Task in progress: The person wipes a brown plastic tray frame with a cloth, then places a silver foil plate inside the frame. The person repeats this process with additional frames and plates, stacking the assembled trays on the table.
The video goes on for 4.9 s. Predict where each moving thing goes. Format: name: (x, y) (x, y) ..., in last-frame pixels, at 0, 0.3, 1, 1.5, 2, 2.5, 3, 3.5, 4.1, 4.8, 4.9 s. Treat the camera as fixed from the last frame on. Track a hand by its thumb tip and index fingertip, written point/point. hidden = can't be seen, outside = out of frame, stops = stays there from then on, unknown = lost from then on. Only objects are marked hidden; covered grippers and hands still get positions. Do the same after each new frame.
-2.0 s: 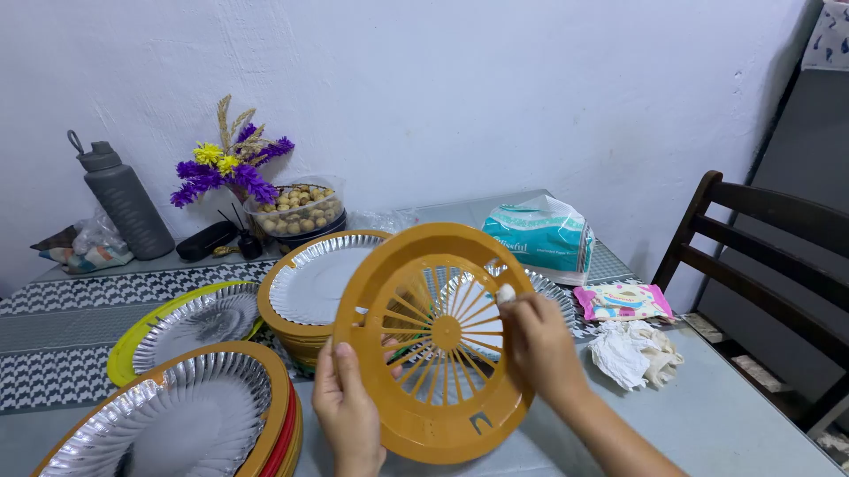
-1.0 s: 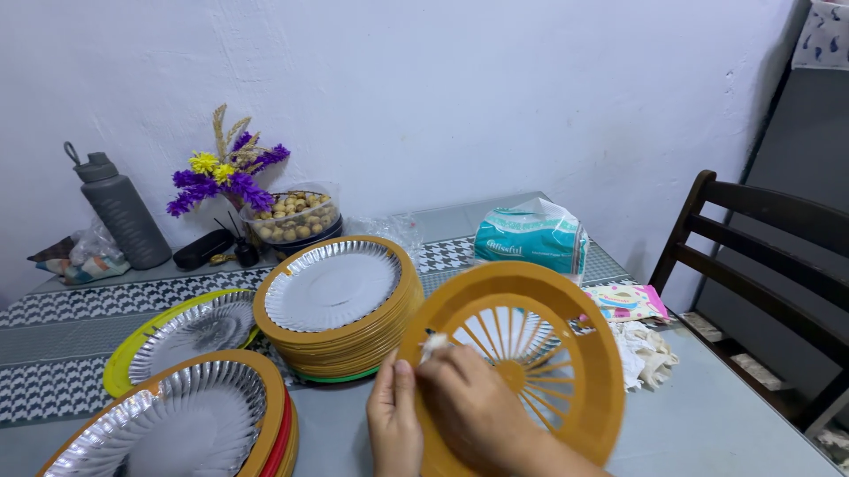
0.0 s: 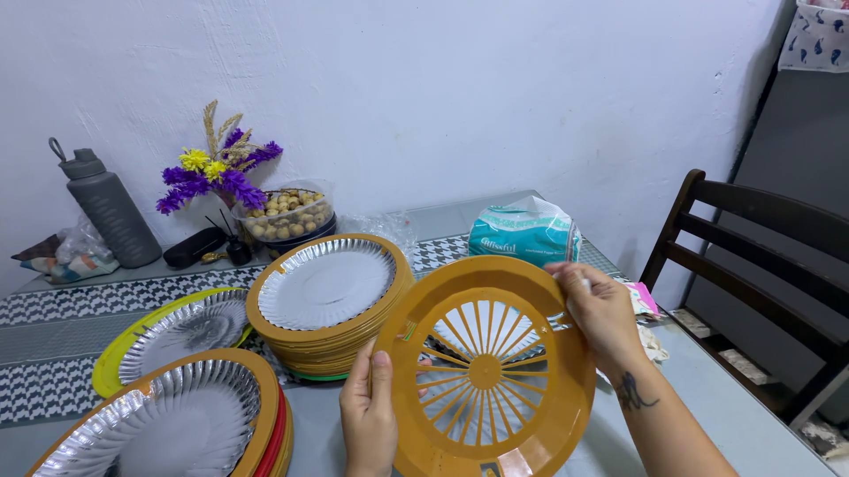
brown plastic tray frame: (484, 371) (481, 375) (494, 388) (492, 383) (432, 342) (397, 310) (449, 260) (442, 321) (466, 345) (463, 356) (452, 356)
off-white wet wipe: (581, 282) (550, 288) (546, 291) (542, 293) (498, 333) (444, 355) (510, 309) (564, 271) (381, 319) (446, 266) (434, 289)
left hand: (380, 355)/(393, 332) (378, 353)/(393, 330) (390, 353)/(405, 336) (392, 354)/(403, 334) (335, 352)/(343, 330) (291, 362)/(309, 341) (299, 360)/(329, 317) (331, 350)/(375, 322) (363, 359)/(404, 331) (361, 370)/(414, 339) (351, 364)/(408, 334)
right hand: (570, 264)/(549, 264) (545, 285)/(529, 266) (551, 294)/(539, 273) (538, 300)/(530, 276) (497, 338)/(492, 328) (428, 449)/(410, 395) (520, 331)/(512, 304) (559, 269)/(554, 259) (394, 369)/(378, 341) (449, 286)/(441, 269) (437, 308)/(434, 292)

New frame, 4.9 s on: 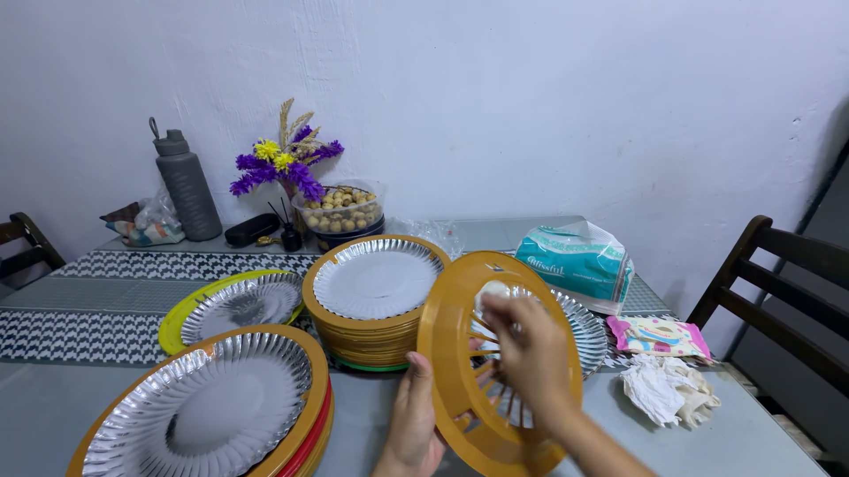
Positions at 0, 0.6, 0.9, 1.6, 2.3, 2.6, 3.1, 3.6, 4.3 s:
brown plastic tray frame: (504, 360) (502, 330) (441, 291) (432, 290) (470, 311) (482, 318) (496, 327) (511, 348) (512, 343)
off-white wet wipe: (492, 294) (424, 343) (472, 380) (505, 345) (535, 323) (471, 353) (530, 240) (516, 240) (561, 285)
left hand: (410, 352)/(460, 334) (388, 347)/(444, 327) (345, 339)/(384, 312) (341, 341)/(374, 313) (373, 341)/(411, 325) (382, 342)/(420, 325) (401, 342)/(431, 325) (413, 342)/(435, 329) (416, 349)/(441, 336)
right hand: (493, 313)/(492, 297) (434, 387)/(425, 371) (489, 410)/(467, 396) (511, 374)/(500, 356) (549, 336)/(544, 321) (465, 396)/(456, 375) (526, 244)/(525, 231) (533, 265)/(516, 242) (561, 317)/(549, 292)

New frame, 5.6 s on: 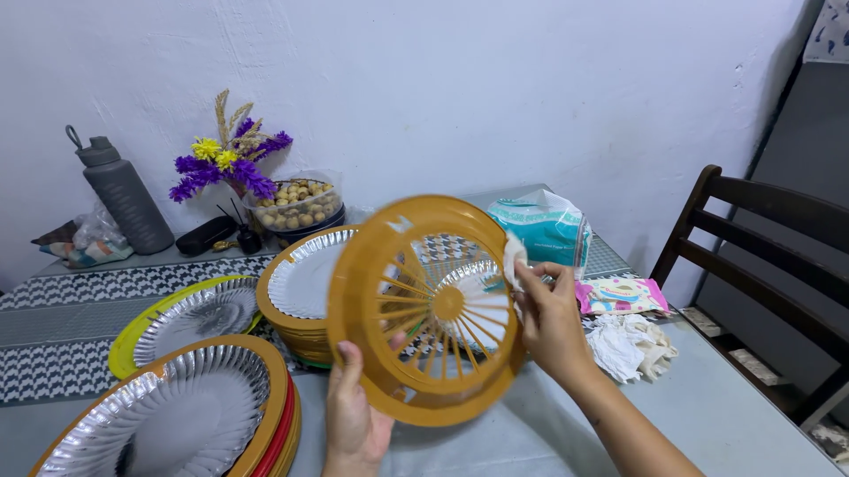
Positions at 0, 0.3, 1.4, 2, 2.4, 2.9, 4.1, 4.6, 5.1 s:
brown plastic tray frame: (438, 307) (385, 287) (392, 283) (438, 305) (459, 312) (418, 277) (375, 272) (417, 279) (501, 328)
off-white wet wipe: (513, 261) (415, 355) (384, 390) (552, 274) (439, 356) (459, 338) (568, 405) stops
crumpled white tissue: (613, 348) (613, 348) (613, 348) (613, 348) (613, 348) (613, 348) (614, 345) (596, 250) (363, 257)
left hand: (340, 345)/(365, 318) (304, 347)/(328, 316) (300, 345)/(328, 318) (333, 337)/(359, 315) (381, 371)/(409, 314) (353, 341)/(375, 318) (335, 335)/(347, 317) (367, 334)/(381, 320) (432, 368)/(426, 335)
right hand: (521, 300)/(517, 266) (438, 380)/(422, 356) (429, 433)/(397, 411) (543, 271)/(534, 260) (480, 379)/(463, 353) (466, 354)/(460, 325) (616, 329)/(619, 319) (621, 249)/(624, 233) (395, 294)/(378, 263)

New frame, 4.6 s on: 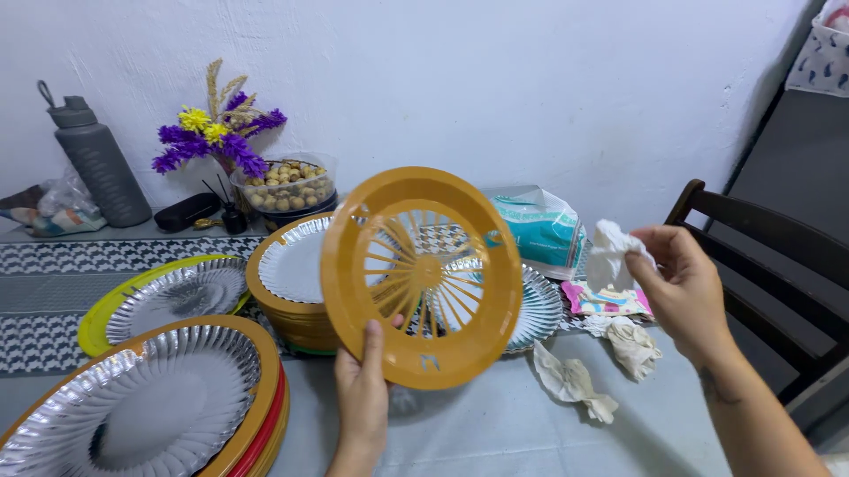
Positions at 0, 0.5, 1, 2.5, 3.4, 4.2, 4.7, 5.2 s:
brown plastic tray frame: (424, 273) (507, 327) (496, 329) (421, 277) (428, 277) (426, 277) (410, 278) (412, 276)
crumpled white tissue: (613, 256) (412, 240) (418, 240) (416, 356) (444, 363) (519, 304) (462, 356) (471, 341)
left hand: (370, 326)/(384, 312) (435, 364)/(430, 330) (423, 351)/(426, 328) (310, 347)/(357, 305) (375, 340)/(424, 310) (361, 338)/(408, 312) (372, 352)/(396, 313) (357, 343)/(383, 308)
right hand: (631, 257)/(635, 242) (410, 285)/(395, 252) (426, 278)/(414, 232) (404, 441)/(407, 376) (454, 404)/(429, 366) (506, 344)/(490, 312) (461, 416)/(438, 368) (452, 414)/(453, 348)

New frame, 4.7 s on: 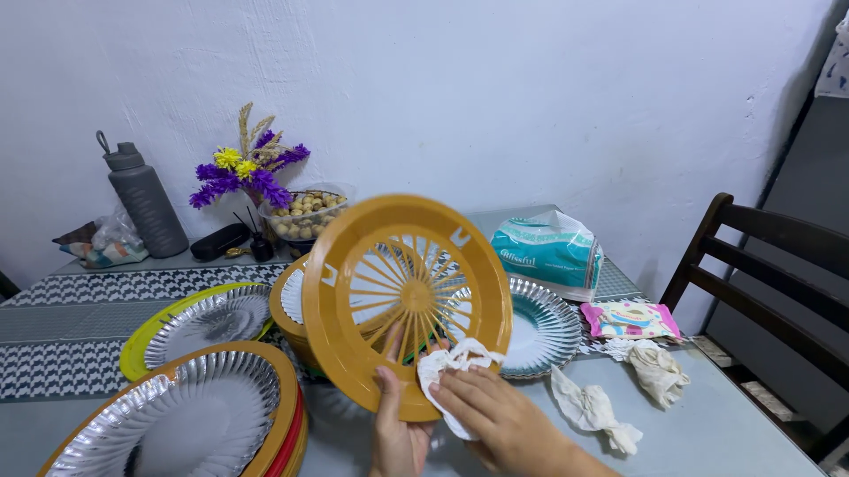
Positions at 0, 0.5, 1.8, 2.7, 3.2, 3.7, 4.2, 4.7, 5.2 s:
brown plastic tray frame: (413, 299) (414, 298) (440, 296) (432, 320) (450, 336) (472, 362) (465, 349) (498, 351) (472, 354)
crumpled white tissue: (455, 375) (464, 360) (549, 342) (438, 397) (412, 366) (395, 297) (457, 248) (563, 256) (501, 261)
left hand: (377, 373)/(401, 334) (362, 365)/(388, 329) (373, 361)/(402, 328) (327, 364)/(385, 321) (352, 375)/(442, 344) (364, 367)/(424, 344) (392, 364)/(423, 344) (423, 411)/(446, 361) (444, 391)/(444, 364)
right hand: (466, 436)/(441, 388) (458, 434)/(457, 368) (557, 311)/(537, 315) (462, 446)/(431, 415) (416, 467)/(405, 392) (395, 349)/(385, 319) (464, 263)/(458, 252) (562, 272)/(557, 252) (492, 300)/(492, 264)

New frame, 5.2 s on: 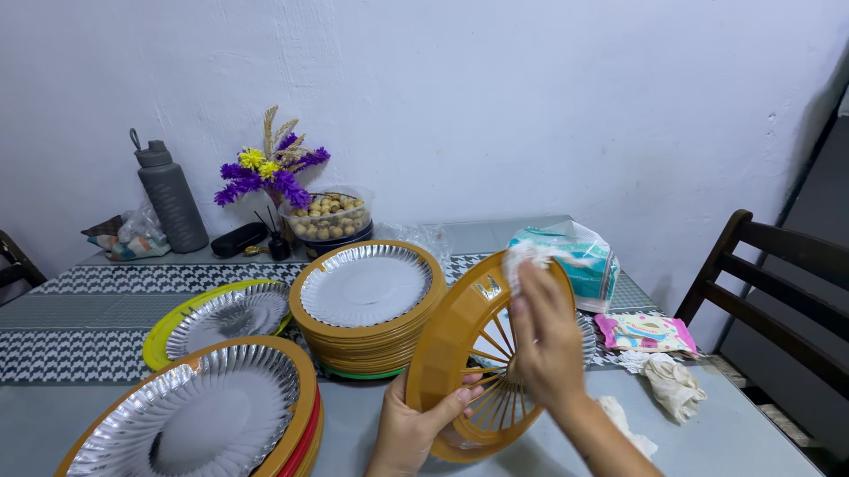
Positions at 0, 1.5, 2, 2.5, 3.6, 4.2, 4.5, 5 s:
brown plastic tray frame: (491, 358) (481, 332) (507, 352) (471, 336) (464, 323) (421, 291) (429, 283) (398, 280)
crumpled white tissue: (525, 266) (515, 324) (558, 293) (470, 346) (461, 392) (544, 302) (531, 370) (531, 329)
left hand: (463, 392)/(462, 366) (387, 355)/(420, 337) (404, 352)/(437, 341) (374, 351)/(402, 335) (401, 367)/(425, 332) (349, 351)/(388, 322) (394, 349)/(399, 326) (367, 346)/(364, 326)
right hand: (515, 303)/(517, 269) (484, 376)/(507, 318) (550, 327)/(549, 294) (490, 388)/(469, 349) (480, 406)/(472, 381) (565, 315)/(561, 305) (557, 325)/(503, 332) (536, 325)/(520, 336)

